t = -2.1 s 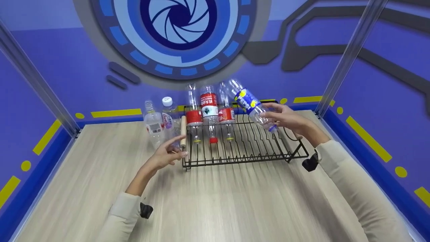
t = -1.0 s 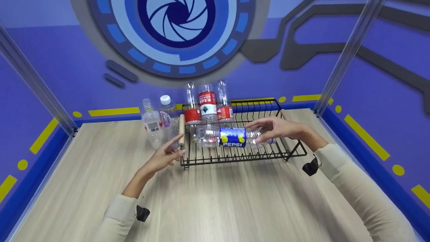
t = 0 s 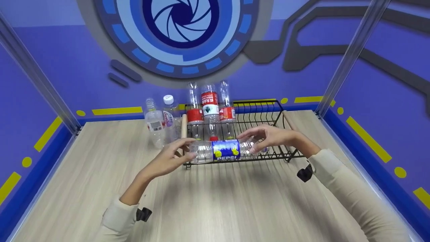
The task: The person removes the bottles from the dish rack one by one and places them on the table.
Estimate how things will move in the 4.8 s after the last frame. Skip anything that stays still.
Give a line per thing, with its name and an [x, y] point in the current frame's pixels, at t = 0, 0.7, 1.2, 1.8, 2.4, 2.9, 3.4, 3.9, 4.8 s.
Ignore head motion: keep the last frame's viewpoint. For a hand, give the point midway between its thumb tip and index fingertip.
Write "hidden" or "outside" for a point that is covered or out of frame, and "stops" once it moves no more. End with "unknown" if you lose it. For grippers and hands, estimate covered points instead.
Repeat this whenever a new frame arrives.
blue-label Pepsi bottle: [227, 150] [225, 159] [211, 150] [168, 127] [119, 121] [127, 124] [138, 126] stops
left hand: [199, 150] [215, 166] [200, 159] [162, 143] [132, 135] [136, 136] [145, 139] [141, 145] [187, 152]
right hand: [247, 148] [245, 153] [257, 138] [289, 126] [295, 132] stops

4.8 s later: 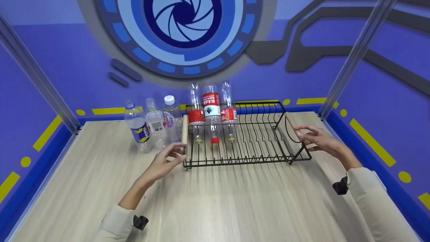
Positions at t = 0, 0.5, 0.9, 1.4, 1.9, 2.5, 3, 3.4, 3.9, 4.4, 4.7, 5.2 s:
red-label Coca-Cola bottle: [228, 111] [228, 111] [228, 111] [228, 111] [228, 111] [237, 104] [250, 103] [247, 113] [244, 125] [244, 140] [245, 149] [242, 156]
left hand: [188, 154] [191, 155] [191, 154] [191, 155] [191, 155] [191, 154] [191, 154] [190, 154] [191, 154] [190, 154] [190, 154] [185, 146]
right hand: [297, 134] [298, 134] [286, 110] [245, 111] [236, 115] [241, 111] [254, 109] [253, 119] [256, 129] [258, 143] [258, 149] [257, 157]

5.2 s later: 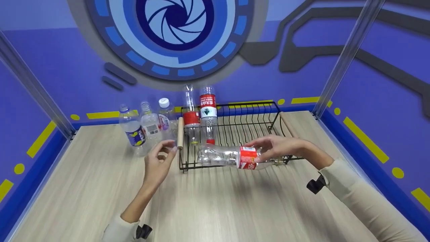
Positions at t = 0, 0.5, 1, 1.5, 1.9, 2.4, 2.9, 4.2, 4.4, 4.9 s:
red-label Coca-Cola bottle: [237, 157] [231, 164] [226, 166] [221, 169] [219, 169] [203, 159] [183, 147] [113, 130] [105, 129] [105, 131]
left hand: [180, 148] [204, 163] [208, 170] [206, 172] [202, 171] [186, 165] [169, 159] [122, 148] [117, 147] [119, 144]
right hand: [253, 157] [245, 162] [241, 164] [239, 165] [245, 160] [275, 132] [295, 126] [292, 132] stops

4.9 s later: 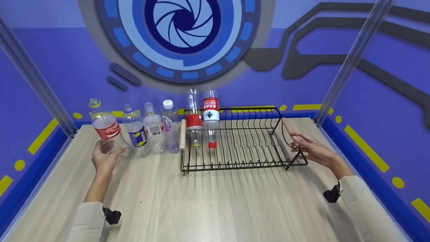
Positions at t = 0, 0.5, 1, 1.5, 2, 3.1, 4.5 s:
left hand: [120, 144] [123, 150] [124, 149] [116, 158] [147, 155] [187, 152] [188, 152]
right hand: [294, 138] [293, 138] [293, 138] [293, 138] [294, 138] [293, 137] [221, 121]

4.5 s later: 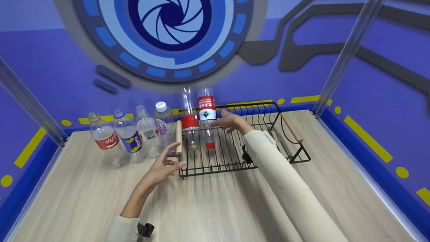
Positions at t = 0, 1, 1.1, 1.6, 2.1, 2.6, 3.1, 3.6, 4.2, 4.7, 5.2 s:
red-capped water bottle with red and white label: [208, 116] [212, 111] [213, 110] [231, 118] [244, 129] [242, 142] [238, 154] [234, 163] [232, 173] [233, 175] [212, 170]
left hand: [185, 155] [185, 155] [184, 155] [185, 155] [183, 155] [183, 155] [185, 150] [208, 165] [218, 179] [218, 181] [200, 177]
right hand: [218, 120] [215, 124] [216, 122] [240, 129] [255, 140] [255, 150] [253, 157] [250, 164] [249, 172] [251, 170] [279, 137]

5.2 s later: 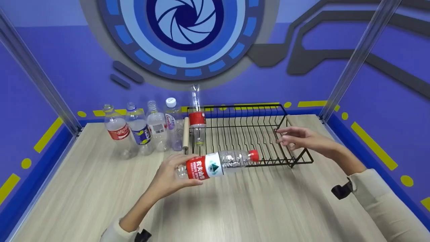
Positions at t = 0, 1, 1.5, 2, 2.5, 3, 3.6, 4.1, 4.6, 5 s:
red-capped water bottle with red and white label: [215, 165] [171, 141] [165, 144] [142, 140] [114, 142] [95, 145] [99, 143] [101, 140] stops
left hand: [204, 171] [170, 161] [165, 160] [146, 157] [121, 157] [107, 158] [110, 154] [111, 152] [108, 156] [120, 158]
right hand: [283, 138] [300, 137] stops

